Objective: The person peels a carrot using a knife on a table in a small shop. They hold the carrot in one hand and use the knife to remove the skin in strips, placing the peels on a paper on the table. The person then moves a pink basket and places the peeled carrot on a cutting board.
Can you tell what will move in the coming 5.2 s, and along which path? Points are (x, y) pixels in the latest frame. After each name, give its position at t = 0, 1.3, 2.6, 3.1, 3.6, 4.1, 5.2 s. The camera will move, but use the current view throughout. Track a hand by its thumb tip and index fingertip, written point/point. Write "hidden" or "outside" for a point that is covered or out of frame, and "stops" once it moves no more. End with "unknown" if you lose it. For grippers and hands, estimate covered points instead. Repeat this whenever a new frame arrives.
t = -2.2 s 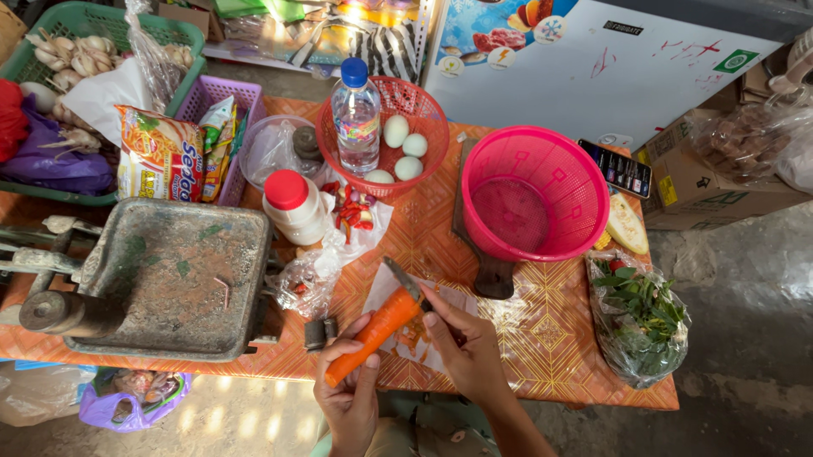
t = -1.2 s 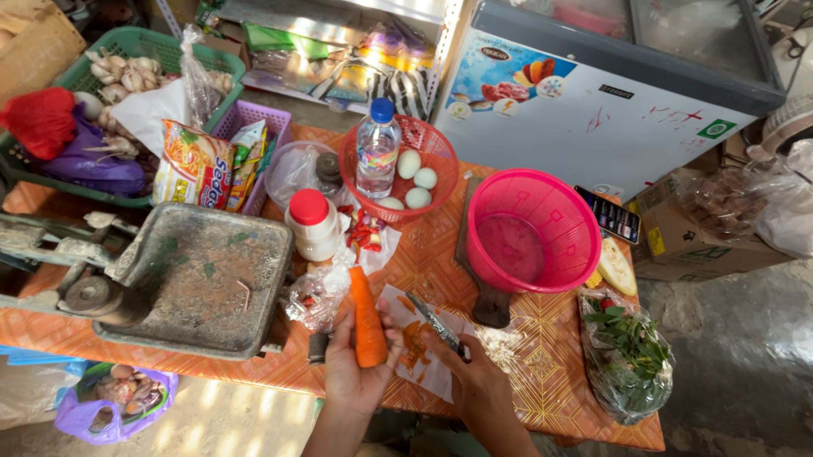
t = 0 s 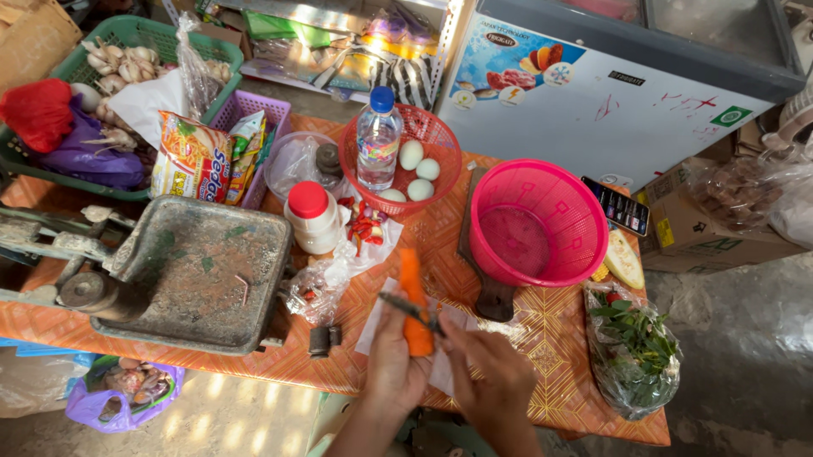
orange carrot: (414, 305) (403, 298) (409, 323) (408, 327) (389, 320) (378, 301) (387, 303)
small knife with red handle: (429, 324) (424, 333) (422, 306) (422, 304) (434, 302) (414, 354) (423, 345)
left hand: (394, 297)/(406, 288) (382, 292)/(396, 274) (394, 312)/(413, 306) (391, 315)/(414, 311) (366, 306)/(396, 306) (360, 294)/(387, 292) (367, 296)/(397, 296)
right hand: (453, 342)/(448, 318) (446, 347)/(440, 326) (443, 324)/(434, 300) (440, 320)/(433, 292) (453, 333)/(437, 301) (427, 367)/(424, 341) (440, 359)/(436, 334)

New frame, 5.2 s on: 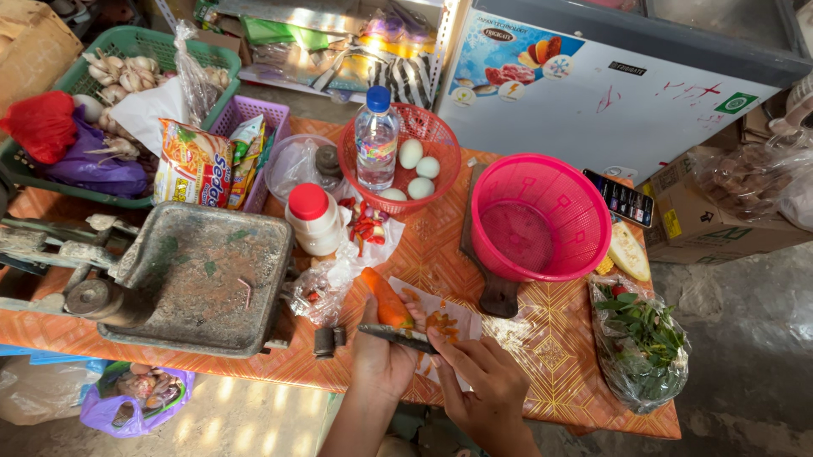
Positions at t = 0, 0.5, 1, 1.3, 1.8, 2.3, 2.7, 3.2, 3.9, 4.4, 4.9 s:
orange carrot: (387, 302) (406, 298) (409, 297) (412, 299) (427, 315) (415, 306) (415, 314) (414, 313) (401, 318) (390, 307) (378, 295)
small knife with red handle: (423, 343) (429, 337) (430, 336) (431, 342) (439, 310) (434, 338) (434, 319) (430, 323) (451, 298) (472, 339) (426, 342)
left hand: (368, 296)/(397, 295) (386, 289)/(411, 293) (390, 291)/(411, 293) (395, 292)/(411, 292) (415, 307)/(427, 297) (396, 298)/(414, 295) (401, 307)/(418, 302) (399, 306)/(413, 291) (386, 309)/(407, 304) (378, 294)/(403, 298) (363, 285)/(390, 288)
right hand: (440, 357)/(435, 331) (448, 351)/(441, 325) (448, 351)/(444, 326) (450, 353)/(444, 331) (458, 325)/(454, 304) (451, 352)/(443, 330) (451, 333)/(446, 311) (449, 336)/(443, 314) (461, 313)/(465, 280) (473, 357)/(464, 312) (439, 357)/(437, 335)

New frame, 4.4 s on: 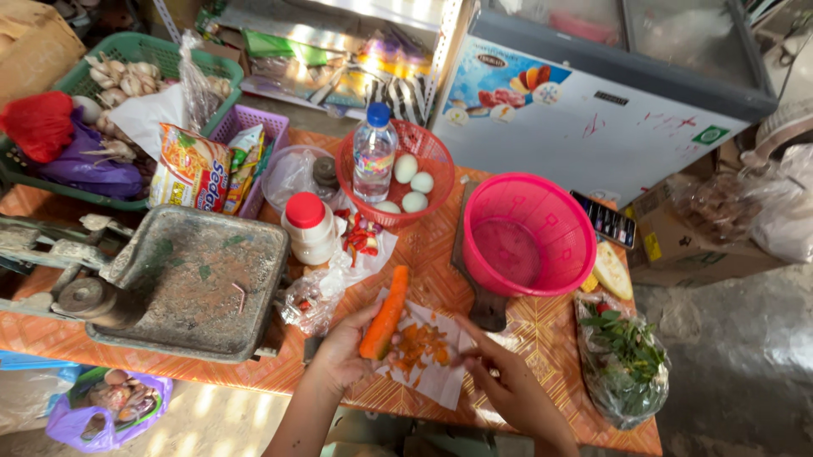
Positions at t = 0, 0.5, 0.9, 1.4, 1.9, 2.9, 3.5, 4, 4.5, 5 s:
orange carrot: (386, 315) (375, 303) (385, 304) (395, 301) (406, 311) (392, 299) (395, 304) (402, 314) (410, 324) (397, 322)
small knife with red handle: (467, 348) (423, 350) (420, 349) (424, 346) (422, 330) (428, 349) (424, 343) (428, 324) (426, 314) (418, 335)
left hand: (376, 302)/(399, 306) (360, 293)/(386, 296) (372, 295)/(396, 303) (378, 292)/(403, 302) (393, 305)/(412, 306) (376, 296)/(392, 294) (379, 299)/(397, 298) (389, 311)/(403, 303) (396, 318)/(414, 311) (383, 320)/(397, 312)
right hand: (468, 366)/(460, 321) (435, 365)/(433, 343) (433, 359)/(428, 341) (441, 355)/(434, 339) (443, 346)/(435, 326) (445, 360)/(437, 344) (442, 356)/(434, 338) (445, 334)/(439, 317) (444, 329)/(438, 313) (436, 346)/(430, 330)

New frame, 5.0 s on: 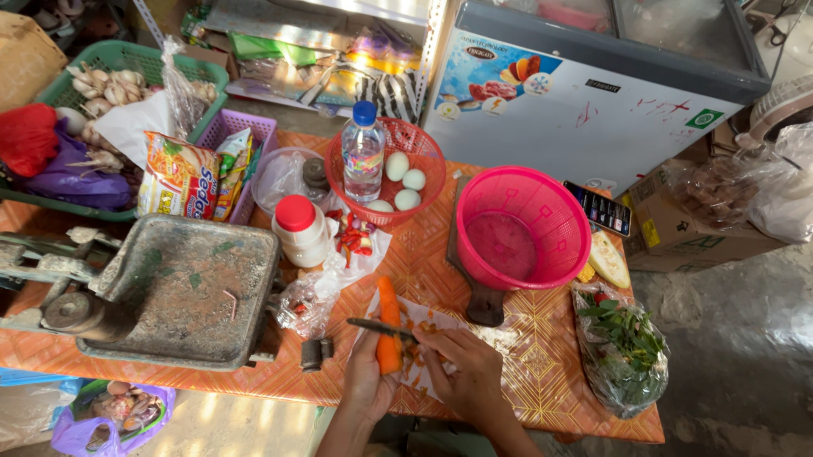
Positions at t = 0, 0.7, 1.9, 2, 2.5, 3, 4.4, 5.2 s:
orange carrot: (389, 325) (385, 330) (373, 315) (376, 317) (374, 306) (387, 316) (356, 311) (356, 307)
small knife with red handle: (408, 336) (405, 337) (431, 328) (425, 330) (400, 360) (400, 336) (420, 331) (396, 360)
left hand: (374, 323)/(388, 315) (370, 328)/(392, 325) (356, 311)/(379, 308) (358, 310)/(382, 306) (356, 304)/(377, 298) (369, 315)/(388, 305) (340, 310)/(367, 298) (335, 301)/(363, 301)
right hand: (426, 347)/(419, 332) (423, 350)/(417, 334) (417, 346)/(418, 329) (413, 345)/(409, 327) (420, 373)/(399, 339) (423, 352)/(405, 319) (436, 349)/(431, 313) (416, 370)/(407, 350)

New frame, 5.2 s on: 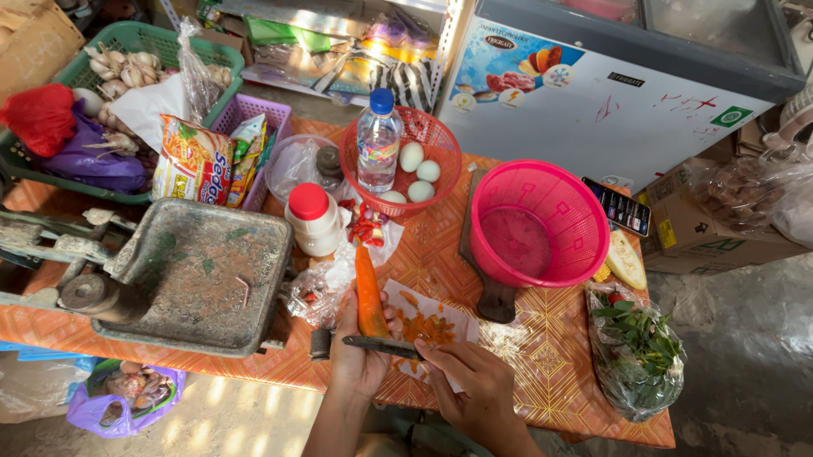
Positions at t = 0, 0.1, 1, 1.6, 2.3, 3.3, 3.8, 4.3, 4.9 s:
orange carrot: (368, 298) (369, 299) (389, 300) (397, 302) (397, 305) (397, 313) (391, 313) (381, 309) (380, 300)
small knife with red handle: (409, 353) (409, 354) (414, 352) (415, 348) (412, 343) (401, 319) (410, 321) (424, 300) (415, 319)
left hand: (348, 292)/(375, 292) (348, 292)/(374, 291) (372, 293)/(400, 295) (379, 295)/(406, 298) (379, 296)/(403, 302) (381, 309)/(397, 307) (377, 306)/(398, 308) (362, 302)/(386, 301) (361, 301)/(380, 287)
right hand: (429, 364)/(420, 344) (431, 365)/(422, 344) (435, 364)/(425, 344) (436, 362)/(427, 342) (430, 358)/(419, 336) (422, 337)/(406, 305) (435, 341)/(413, 310) (447, 327)/(431, 290) (406, 347)/(416, 323)

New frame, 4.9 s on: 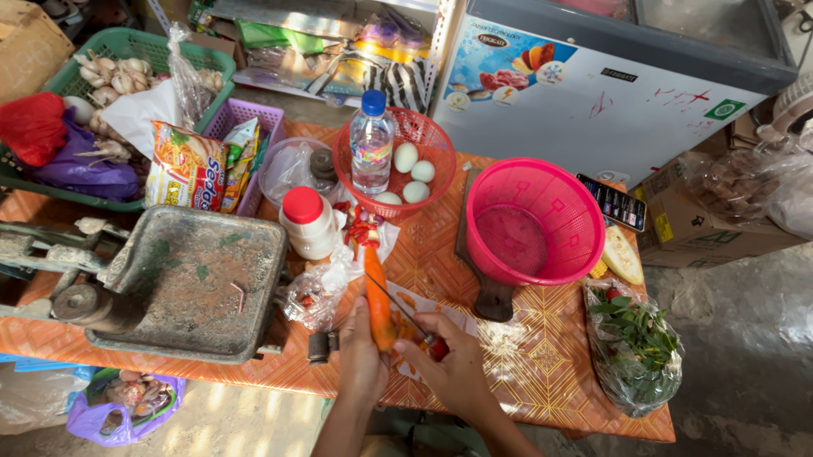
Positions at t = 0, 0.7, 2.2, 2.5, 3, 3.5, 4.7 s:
orange carrot: (377, 301) (376, 303) (388, 310) (354, 309) (345, 312) (364, 319) (382, 335)
small knife with red handle: (412, 320) (409, 346) (420, 310) (422, 325) (420, 324) (433, 327) (414, 341)
left hand: (358, 302)/(376, 288) (360, 298)/(382, 296) (370, 306)/(389, 301) (339, 304)/(359, 296) (328, 307)/(344, 298) (352, 318)/(364, 304) (371, 330)/(378, 303)
right hand: (403, 348)/(413, 324) (430, 362)/(413, 334) (438, 338)/(424, 310) (437, 347)/(438, 309) (443, 356)/(423, 318) (435, 346)/(445, 339) (438, 355)/(418, 333)

